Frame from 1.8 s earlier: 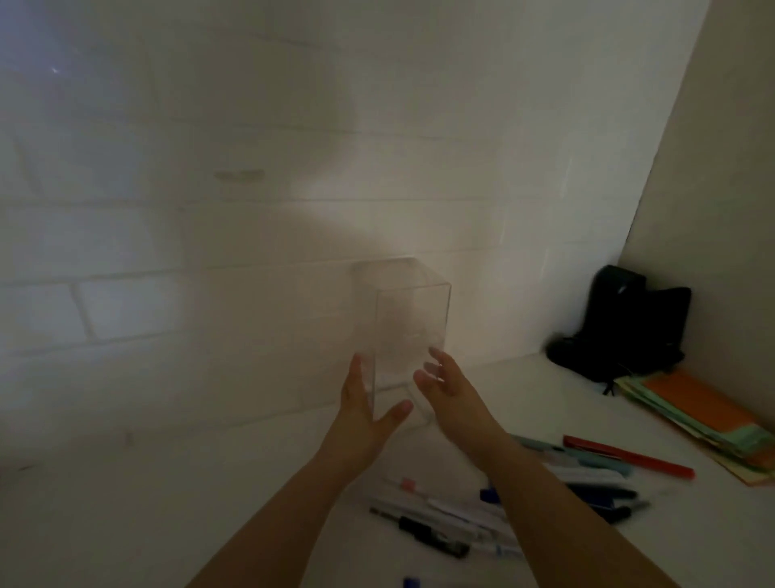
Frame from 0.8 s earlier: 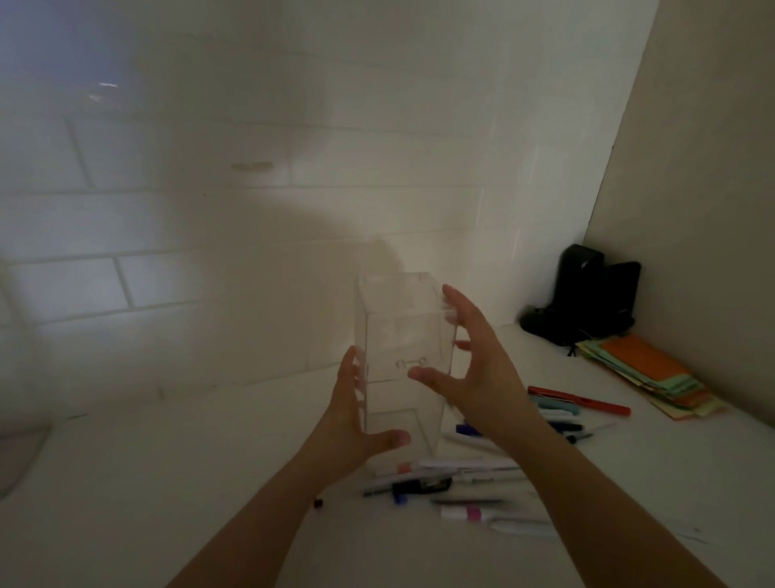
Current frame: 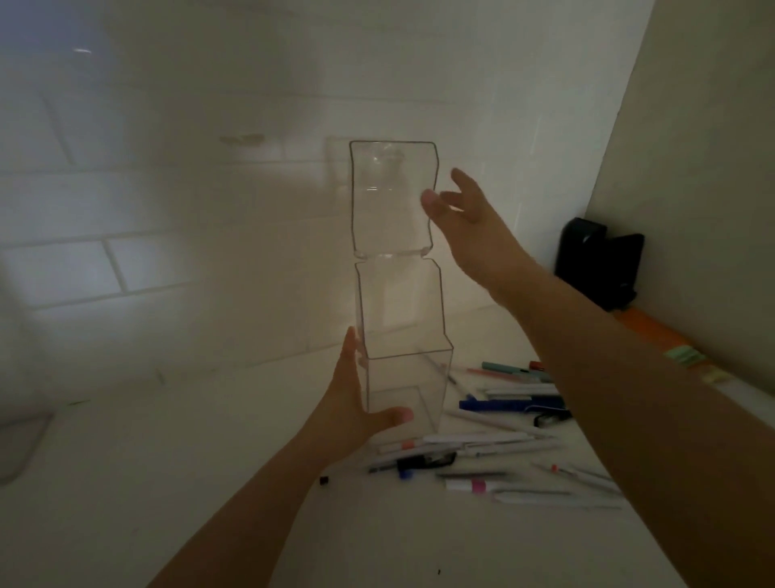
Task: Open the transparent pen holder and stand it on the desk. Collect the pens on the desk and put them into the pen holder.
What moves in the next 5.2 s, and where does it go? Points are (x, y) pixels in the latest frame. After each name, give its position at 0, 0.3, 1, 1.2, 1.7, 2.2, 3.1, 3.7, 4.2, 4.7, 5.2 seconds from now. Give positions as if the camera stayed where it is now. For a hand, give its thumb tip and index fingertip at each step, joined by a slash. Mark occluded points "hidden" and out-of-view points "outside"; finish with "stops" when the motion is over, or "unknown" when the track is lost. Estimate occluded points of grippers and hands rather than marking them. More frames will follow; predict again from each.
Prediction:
black gel pen with clear barrel: (415, 462) (415, 462) (428, 455) (490, 467) (440, 423) (362, 332) (374, 374) stops
clear pen with blue cap: (451, 475) (451, 475) (451, 475) (441, 468) (412, 446) (373, 416) (405, 387) stops
white pen with pink band: (490, 486) (490, 486) (487, 515) (505, 500) (499, 513) (480, 442) (424, 315) (409, 357) (397, 394) stops
bunch of white pens: (503, 450) (503, 450) (503, 450) (503, 450) (503, 450) (503, 450) (503, 450) (503, 450) (465, 446) (486, 468) (562, 451)
small bunch of white pens: hidden hidden hidden hidden hidden hidden (412, 457) (412, 457) (435, 449) (441, 460) (469, 443)
left hand: (412, 413)/(350, 326) (392, 480)/(383, 438) (403, 465)/(409, 468) (479, 468)/(472, 457) (437, 443)/(452, 459) (386, 347)/(410, 353) (371, 301)/(390, 268) (367, 317)/(385, 303) (418, 468)/(438, 438) (425, 478)/(415, 478) (464, 448)/(466, 436)
right hand: (426, 190)/(448, 166) (504, 453)/(496, 449) (525, 478)/(511, 465) (547, 457)/(526, 449) (550, 487)/(530, 479) (469, 458)/(456, 465) (438, 297)/(427, 298) (424, 333)/(393, 315) (478, 438)/(464, 413) (496, 454)/(494, 446) (570, 421)/(550, 409)

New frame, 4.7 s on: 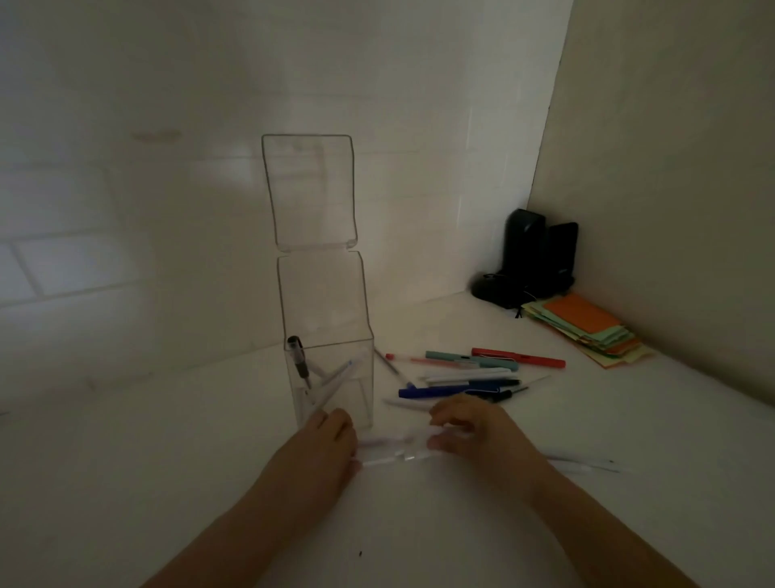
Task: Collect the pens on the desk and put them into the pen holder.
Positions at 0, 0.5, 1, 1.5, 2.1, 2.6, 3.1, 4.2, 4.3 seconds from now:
bunch of white pens: (418, 451) (488, 430) (462, 443) (504, 374) (554, 430) (488, 440) (455, 442) (434, 314) (413, 263)
small bunch of white pens: (373, 446) (400, 427) (391, 434) (394, 439) (492, 466) (416, 391) (403, 417) (314, 273) (320, 254)
left hand: (356, 465)/(348, 466) (394, 433)/(398, 422) (393, 445)/(393, 449) (407, 442)/(402, 449) (499, 472)/(490, 460) (455, 386)/(464, 403) (428, 403)/(451, 417) (321, 255)/(336, 300) (326, 221)/(346, 259)
right hand: (425, 436)/(422, 429) (493, 400)/(474, 390) (467, 433)/(458, 420) (500, 381)/(488, 366) (549, 444)/(551, 450) (458, 447)/(460, 460) (403, 435)/(397, 451) (402, 281)/(392, 321) (383, 227)/(375, 272)

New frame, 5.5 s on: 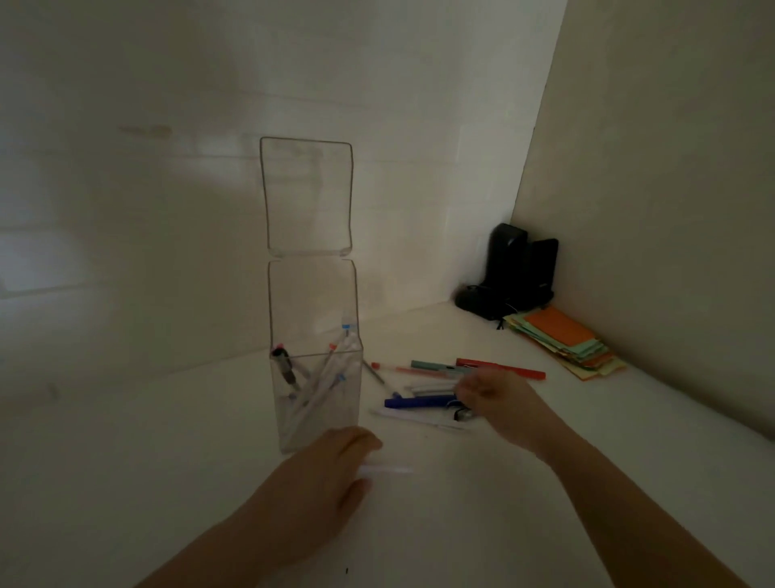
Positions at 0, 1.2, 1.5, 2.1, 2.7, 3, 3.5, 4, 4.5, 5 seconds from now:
white pen with salmon band: (378, 469) (429, 379) (436, 396) (377, 377) (296, 287) (279, 276) (296, 270) (303, 385) hidden hidden
dark blue fountain pen: (424, 401) (444, 401) (441, 417) (392, 359) (316, 262) (299, 239) (310, 272) (326, 348) stops
black gel pen with clear barrel: (465, 413) (471, 429) (485, 418) (440, 434) (386, 253) (370, 275) (350, 297) (351, 337) stops
dark teal and silver pen: (471, 394) (471, 394) (471, 394) (437, 421) (365, 253) (348, 272) (336, 308) (331, 363) hidden hidden
left hand: (367, 475)/(388, 453) (428, 395)/(426, 382) (432, 405)/(425, 384) (387, 386)/(396, 394) (328, 262)/(338, 243) (303, 235)/(313, 213) (326, 264)/(323, 258) (309, 291)/(333, 287) (425, 435)/(451, 394) (384, 375)/(359, 334)
right hand: (456, 388)/(450, 390) (498, 413)/(480, 405) (497, 409)/(491, 411) (454, 427)/(442, 411) (347, 250)/(339, 236) (335, 260)/(322, 258) (315, 287)/(308, 271) (377, 282)/(369, 269) (473, 398)/(459, 377) (471, 403)/(455, 391)

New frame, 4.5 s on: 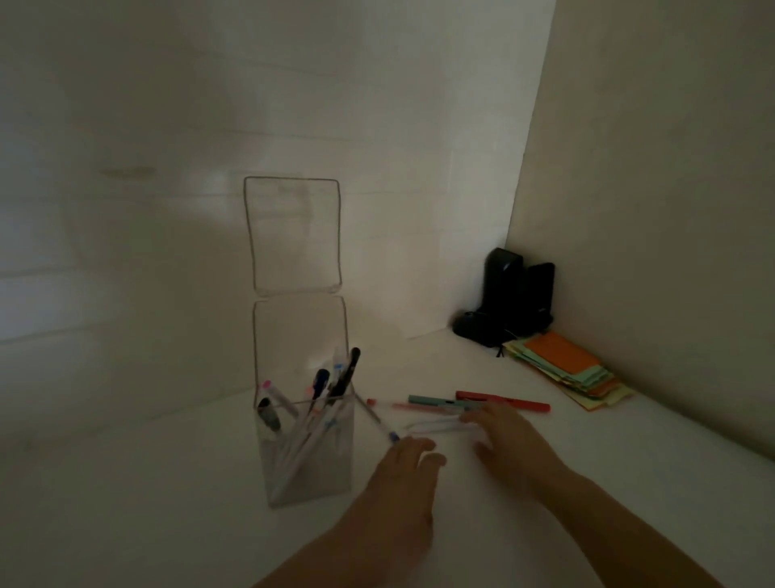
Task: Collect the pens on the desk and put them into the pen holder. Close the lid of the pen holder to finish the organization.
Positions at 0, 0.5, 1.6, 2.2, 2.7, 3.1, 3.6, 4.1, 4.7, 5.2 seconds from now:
black gel pen with clear barrel: (344, 379) (344, 379) (344, 379) (344, 379) (344, 379) (344, 379) (344, 379) (344, 379) (344, 379) (315, 391)
red fountain pen: (503, 401) (503, 401) (503, 401) (476, 395) (482, 434) (460, 388) (322, 283) (318, 319) (319, 386) (319, 386)
teal green fountain pen: (451, 404) (451, 404) (474, 403) (465, 399) (428, 364) (342, 286) (272, 327) (271, 354) (269, 387) (269, 387)
clear pen with blue cap: (377, 418) hidden (413, 408) (417, 393) (491, 436) (326, 284) hidden hidden hidden hidden
clear pen with orange ink: (409, 407) (409, 407) hidden hidden (489, 452) (313, 272) (266, 319) (276, 349) (287, 381) hidden
pair of white pens: (442, 426) (424, 437) (471, 477) (483, 392) (499, 425) (474, 366) (352, 282) (345, 313) (317, 415) hidden
left hand: (424, 484)/(450, 436) (380, 412)/(353, 369) (470, 425)/(454, 392) (445, 415)/(444, 393) (467, 462)/(463, 442) (367, 293)/(369, 278) (306, 331)/(309, 326) (306, 333)/(304, 292) (273, 340)/(268, 316) (268, 337)/(268, 316)
right hand: (475, 436)/(459, 413) (472, 442)/(455, 429) (493, 472)/(490, 468) (492, 395)/(487, 390) (499, 432)/(498, 422) (443, 352)/(439, 375) (319, 244)/(303, 239) (298, 294)/(307, 263) (370, 261)/(352, 255) (316, 367)/(308, 355)

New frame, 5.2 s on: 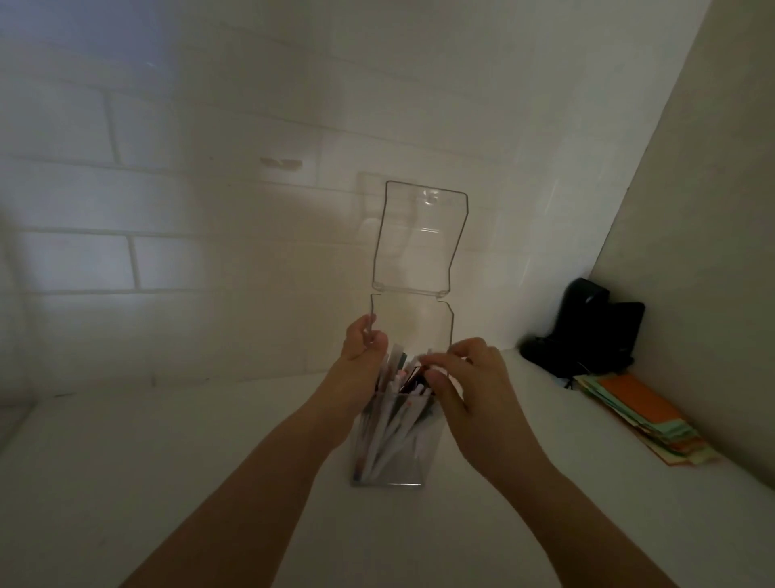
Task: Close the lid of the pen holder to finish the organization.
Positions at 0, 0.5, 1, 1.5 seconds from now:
left hand: (380, 327)/(377, 308) (372, 295)/(380, 304) (383, 210)/(391, 195) (376, 390)/(376, 341)
right hand: (430, 364)/(416, 350) (457, 332)/(438, 313) (487, 220)/(476, 212) (482, 394)/(477, 356)

